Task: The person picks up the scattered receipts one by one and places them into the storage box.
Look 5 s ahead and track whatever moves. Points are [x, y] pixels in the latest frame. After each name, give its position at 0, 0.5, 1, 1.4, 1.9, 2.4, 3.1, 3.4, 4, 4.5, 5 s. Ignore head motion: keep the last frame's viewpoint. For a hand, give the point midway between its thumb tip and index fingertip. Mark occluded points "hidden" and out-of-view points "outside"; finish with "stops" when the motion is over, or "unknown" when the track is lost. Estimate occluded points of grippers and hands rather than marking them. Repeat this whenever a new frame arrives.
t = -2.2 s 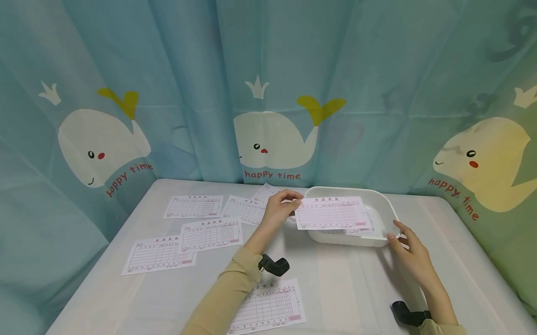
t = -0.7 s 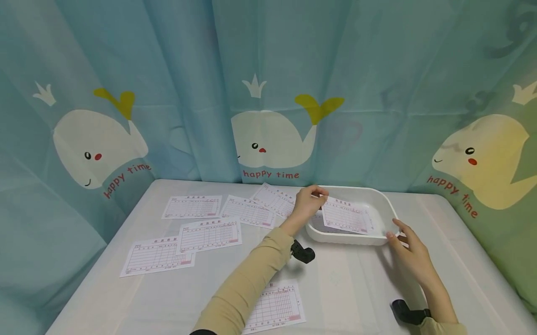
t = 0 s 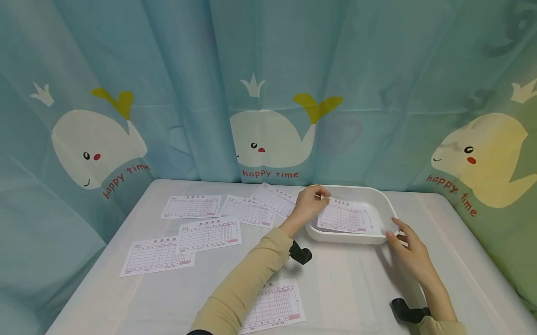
left hand: [329, 198] [324, 197] [319, 198] [312, 207] [297, 223] [284, 243] [259, 263] [256, 273] [260, 290] stops

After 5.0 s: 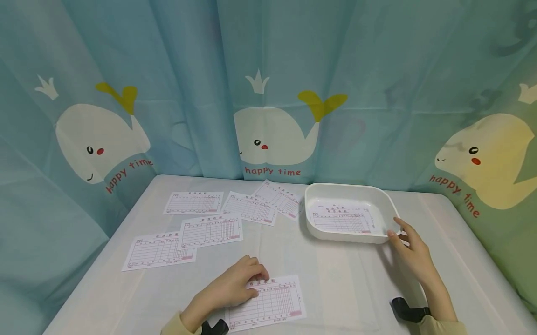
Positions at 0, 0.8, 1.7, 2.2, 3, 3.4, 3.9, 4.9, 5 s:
white receipt with red print: [266, 302] [266, 302] [276, 281] [285, 263] [308, 239] [320, 231] [333, 220] [347, 206] [349, 209]
left hand: [262, 289] [265, 286] [272, 262] [278, 247] [297, 223] [309, 214] [324, 205] [349, 191] [351, 193]

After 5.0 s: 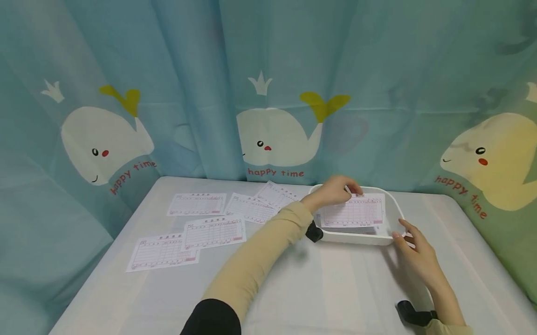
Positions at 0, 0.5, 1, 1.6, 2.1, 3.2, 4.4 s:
white receipt with red print: [352, 210] [349, 213] [347, 207] [345, 222] stops
left hand: [354, 194] [355, 199] [348, 198] [341, 198] [326, 196] [285, 206] [231, 217]

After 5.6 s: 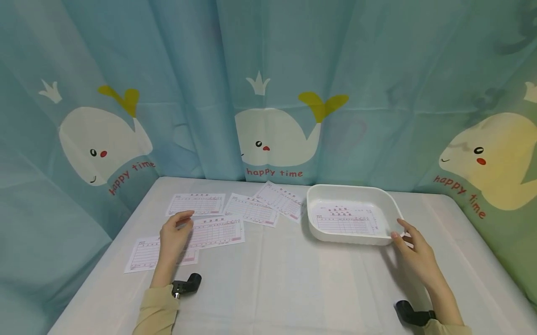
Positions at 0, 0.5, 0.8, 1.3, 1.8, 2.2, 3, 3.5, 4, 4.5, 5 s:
white receipt with red print: [213, 231] [213, 231] [213, 231] [213, 231] [216, 235] [216, 234] [220, 235] [226, 233] [237, 230] [252, 229] [263, 223]
left hand: [189, 218] [187, 220] [189, 223] [190, 224] [192, 224] [192, 224] [196, 226] [202, 224] [213, 222] [227, 224] [237, 220]

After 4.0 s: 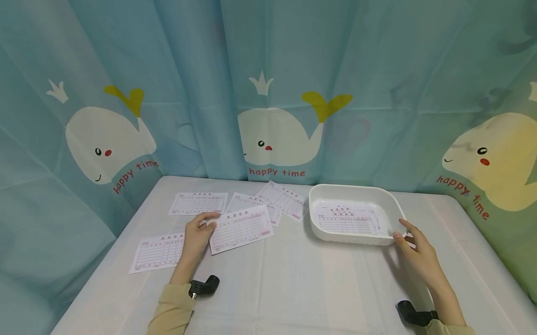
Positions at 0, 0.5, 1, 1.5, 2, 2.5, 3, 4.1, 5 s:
white receipt with red print: [239, 229] [254, 228] [266, 222] [275, 217] [289, 212] [307, 211] [323, 209] [347, 208] [350, 214]
left hand: [216, 220] [230, 223] [239, 219] [249, 213] [263, 208] [281, 205] [297, 200] [327, 194] [339, 198]

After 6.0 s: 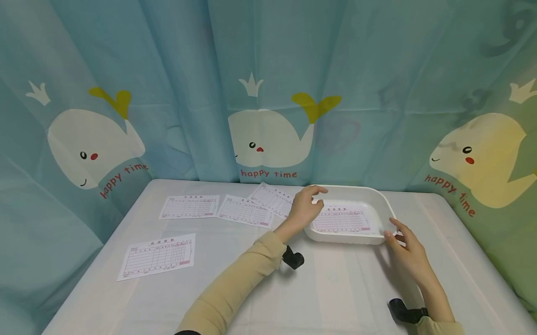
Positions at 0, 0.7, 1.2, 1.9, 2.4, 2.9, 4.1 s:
left hand: [325, 196] [302, 194] [286, 189] [272, 187] [266, 189] [262, 190] [261, 193]

